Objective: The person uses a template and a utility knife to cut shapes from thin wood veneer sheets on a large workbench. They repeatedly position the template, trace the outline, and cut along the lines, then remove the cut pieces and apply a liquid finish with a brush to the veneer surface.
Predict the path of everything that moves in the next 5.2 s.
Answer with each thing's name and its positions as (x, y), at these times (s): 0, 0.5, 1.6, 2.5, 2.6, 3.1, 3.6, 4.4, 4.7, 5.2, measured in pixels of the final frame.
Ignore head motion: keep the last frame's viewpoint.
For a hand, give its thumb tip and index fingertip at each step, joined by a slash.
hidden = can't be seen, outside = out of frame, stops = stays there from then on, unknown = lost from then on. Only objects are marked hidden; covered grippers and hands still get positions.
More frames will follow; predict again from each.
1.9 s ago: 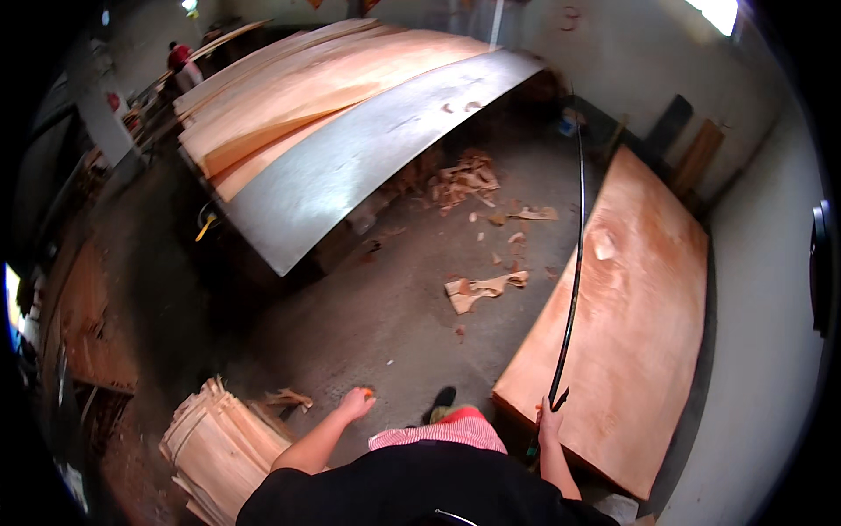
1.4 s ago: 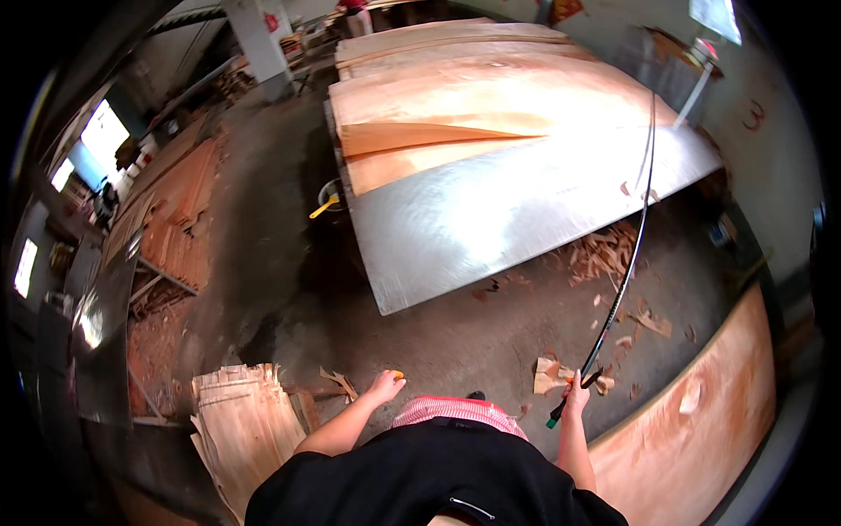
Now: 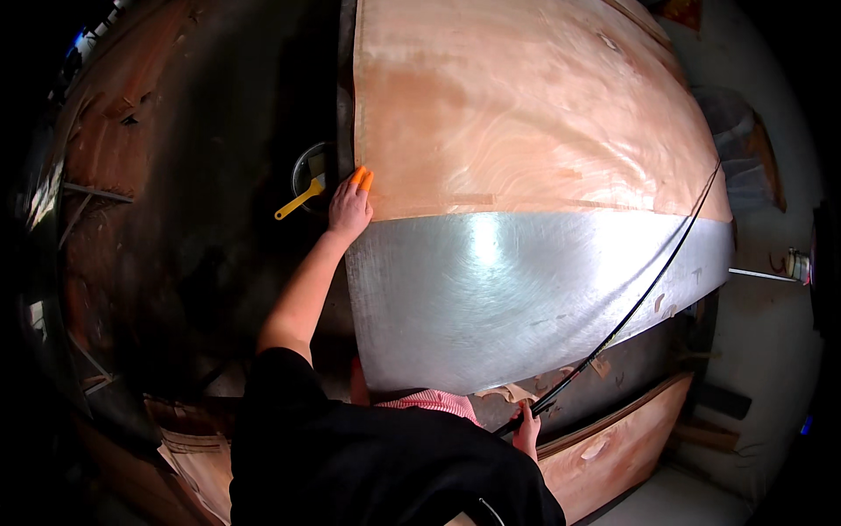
long black tapered rod: (644, 300) (642, 302) (642, 341) (650, 234) (580, 148) stops
large veneer sheet with a knot hole: (539, 99) (541, 97) (554, 171) (542, 104) (542, 104) (542, 104) (542, 104) (663, 182) (675, 179) (678, 193)
black utility knife: (544, 406) (540, 410) (564, 414) (578, 416) (586, 412) (615, 403) (667, 354) (675, 267) (690, 265) (689, 267)
small veneer scrap: (658, 302) (658, 302) (658, 302) (658, 302) (658, 302) (667, 320) hidden hidden hidden hidden
left hand: (366, 198)/(368, 176) (378, 148)/(373, 142) (432, 395)/(429, 389) (558, 294)/(563, 274) (583, 309)/(593, 290) (651, 329)/(657, 311) (660, 286)/(652, 291) (633, 282)/(632, 284) (627, 279)/(624, 275) (623, 296)/(620, 291)
right hand: (527, 403)/(523, 405) (524, 406)/(522, 407) (557, 408)/(549, 406) (577, 418)/(579, 409) (585, 416)/(586, 407) (615, 403)/(614, 398) (667, 357)/(665, 355) (676, 276)/(676, 271) (692, 252)/(685, 259) (691, 256)/(689, 259)

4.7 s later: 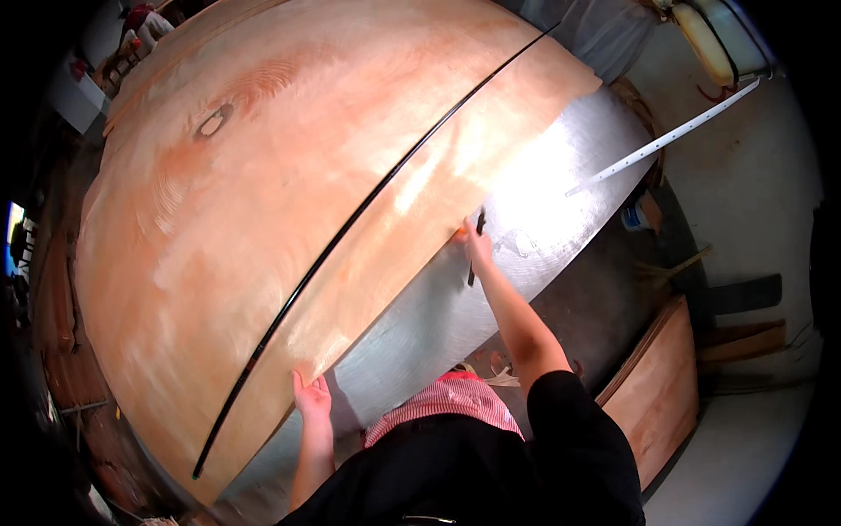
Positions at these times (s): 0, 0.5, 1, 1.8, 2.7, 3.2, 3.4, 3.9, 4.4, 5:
large veneer sheet with a knot hole: (296, 178) (299, 186) (321, 269) (318, 268) (290, 265) (312, 286) (319, 295) (299, 298) (329, 304) (339, 315)
black utility knife: (477, 242) (486, 242) (538, 397) (527, 371) (480, 261) (509, 314) (527, 330) (484, 296) (495, 288) (476, 307)
left hand: (291, 372)/(299, 363) (291, 397)/(296, 387) (351, 489)/(356, 482) (307, 366)/(296, 360) (327, 354)/(293, 339) (367, 408)/(332, 394) (381, 430)/(349, 418) (350, 393)/(310, 389) (378, 407)/(346, 397) (332, 386)/(300, 373)
right hand: (465, 221)/(462, 239) (477, 224)/(477, 231) (528, 386)/(530, 394) (519, 379)/(511, 374) (486, 262)/(486, 239) (516, 311)/(512, 290) (532, 330)/(526, 311) (490, 291)/(477, 272) (493, 290)/(497, 272) (480, 308)/(475, 285)

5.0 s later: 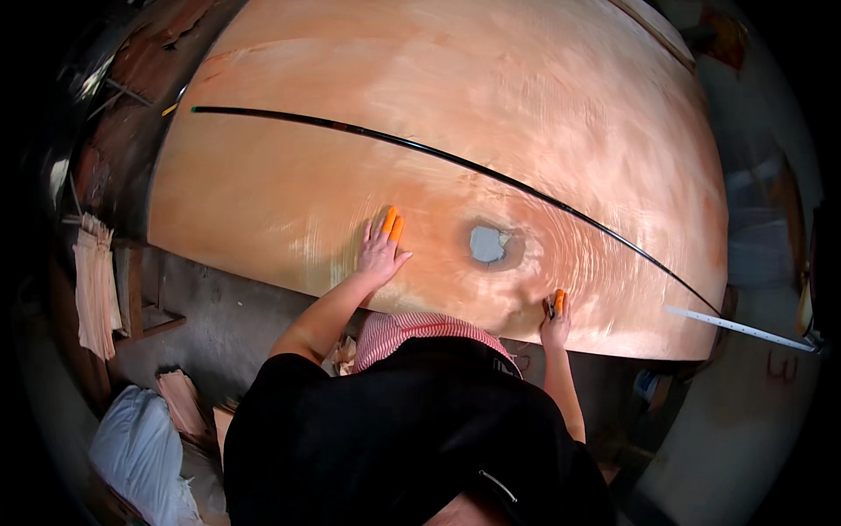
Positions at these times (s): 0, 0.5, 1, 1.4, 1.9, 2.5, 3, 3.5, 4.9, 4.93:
large veneer sheet with a knot hole: (427, 217) (436, 223) (429, 196) (370, 202) stops
black utility knife: (549, 308) (548, 309) (496, 336) (447, 367) (346, 337) (231, 231) (226, 213) (238, 231) (220, 212) (218, 213)
yellow brush: (170, 109) (170, 109) (170, 109) (170, 109) (170, 109) (170, 109) (170, 109) (170, 109) (183, 131) (188, 134)
left hand: (409, 255)/(400, 220) (408, 254)/(401, 220) (371, 347)/(359, 320) (320, 394)/(304, 374) (251, 379)/(241, 365) (196, 336)/(193, 330) (154, 246)/(158, 248) (171, 126)/(167, 123) (166, 134)/(169, 140) (172, 137)/(174, 143)
right hand: (550, 311)/(564, 294) (548, 315)/(561, 299) (501, 342)/(510, 320) (453, 375)/(453, 357) (354, 343)/(346, 326) (241, 238)/(229, 225) (218, 211)/(221, 225) (238, 221)/(234, 232) (214, 214)/(210, 220) (211, 218)/(209, 223)

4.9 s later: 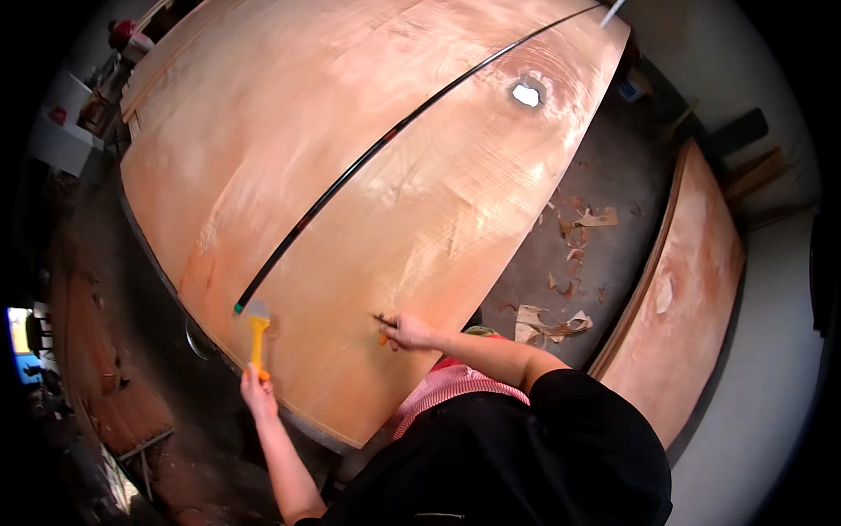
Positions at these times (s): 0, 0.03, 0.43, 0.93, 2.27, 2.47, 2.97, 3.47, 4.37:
black utility knife: (386, 322) (387, 324) (547, 312) (546, 313) (505, 322) (503, 325) (509, 340) (515, 356) (525, 329)
yellow brush: (259, 339) (268, 330) (429, 160) (453, 148) (302, 404) (276, 425) (220, 357) (208, 368) (394, 163)
left hand: (248, 364)/(257, 366) (258, 354)/(266, 357) (411, 175)/(414, 182) (445, 159)/(437, 160) (302, 426)/(300, 429) (272, 440)/(268, 443) (221, 365)/(228, 369) (210, 387)/(216, 385) (364, 181)/(368, 191)
right hand: (385, 330)/(388, 341) (388, 334)/(390, 343) (544, 315)/(541, 317) (547, 315)/(546, 318) (506, 328)/(509, 330) (501, 333)/(506, 334) (523, 356)/(533, 354) (510, 365)/(518, 365) (526, 336)/(526, 338)

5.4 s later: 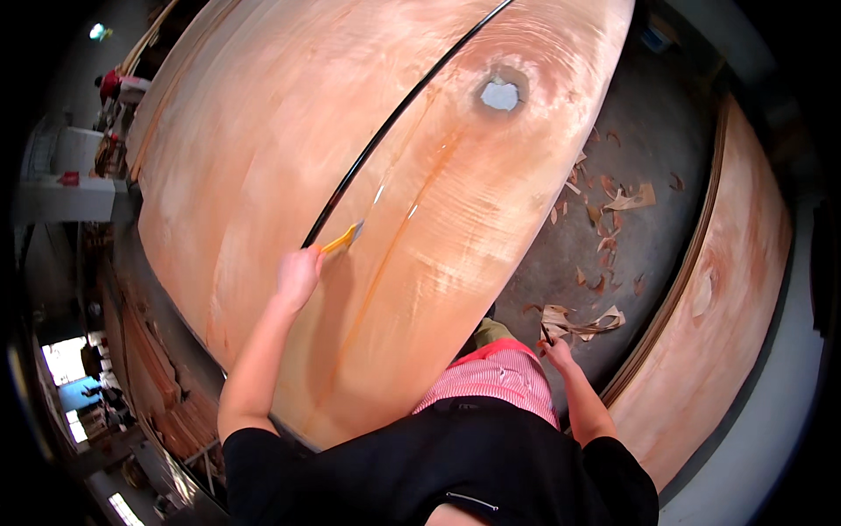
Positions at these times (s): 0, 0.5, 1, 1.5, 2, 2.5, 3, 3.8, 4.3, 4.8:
black utility knife: (547, 337) (520, 363) (490, 373) (494, 377) (497, 381) (515, 366) (518, 346) (472, 465) (488, 450) (376, 494)
yellow brush: (340, 241) (300, 408) (265, 456) (243, 393) (250, 397) stops
veneer offcut with a curved edge: hidden hidden hidden hidden hidden hidden (362, 524) (362, 524) (349, 525) outside
left hand: (323, 254)/(316, 258) (299, 410)/(298, 408) (270, 460)/(275, 460) (256, 387)/(259, 383) (301, 420)/(307, 416) (397, 448)/(404, 449) (468, 484)/(471, 483) outside outside outside
right hand: (545, 345)/(541, 346) (518, 371)/(519, 373) (489, 380)/(493, 380) (516, 396)/(522, 396) (497, 391)/(502, 389) (515, 378)/(522, 373) (523, 357)/(524, 355) (477, 471)/(483, 463) (490, 456)/(495, 449) (382, 495)/(371, 494)

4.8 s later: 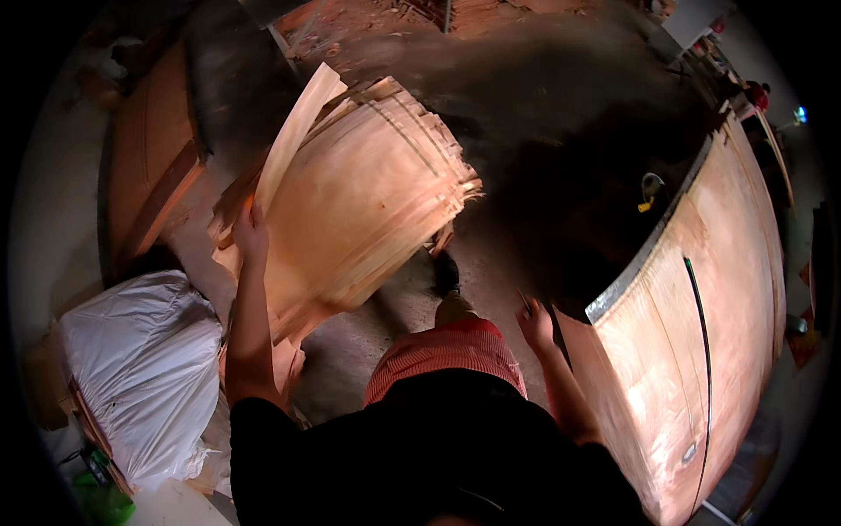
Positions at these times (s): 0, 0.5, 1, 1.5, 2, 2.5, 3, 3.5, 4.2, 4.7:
black utility knife: (526, 305) (429, 196) (447, 178) (655, 311) (627, 437) (596, 519) outside (656, 524) (678, 495) (681, 492)
veneer offcut with a curved edge: (292, 138) (255, 144) (212, 143) (334, 154) (360, 155) (360, 155) hidden hidden hidden hidden
long rectangular veneer strip: (368, 224) (368, 224) (340, 218) (466, 246) (594, 393) (601, 474) (621, 497) (656, 484) (671, 474) (674, 467)
left hand: (256, 202)/(253, 196) (226, 197)/(223, 191) (178, 203)/(177, 203) (303, 220)/(301, 210) (523, 406)/(537, 365) (591, 462)/(599, 463) (644, 478)/(643, 481) (673, 468)/(672, 464) (684, 468)/(683, 465) (686, 461)/(685, 458)
right hand: (523, 313)/(523, 296) (440, 202)/(432, 186) (460, 176)/(445, 165) (651, 289)/(655, 274) (629, 439)/(637, 429) (594, 518)/(604, 518) outside (658, 517)/(658, 518) (676, 492)/(675, 494) (679, 489)/(679, 489)

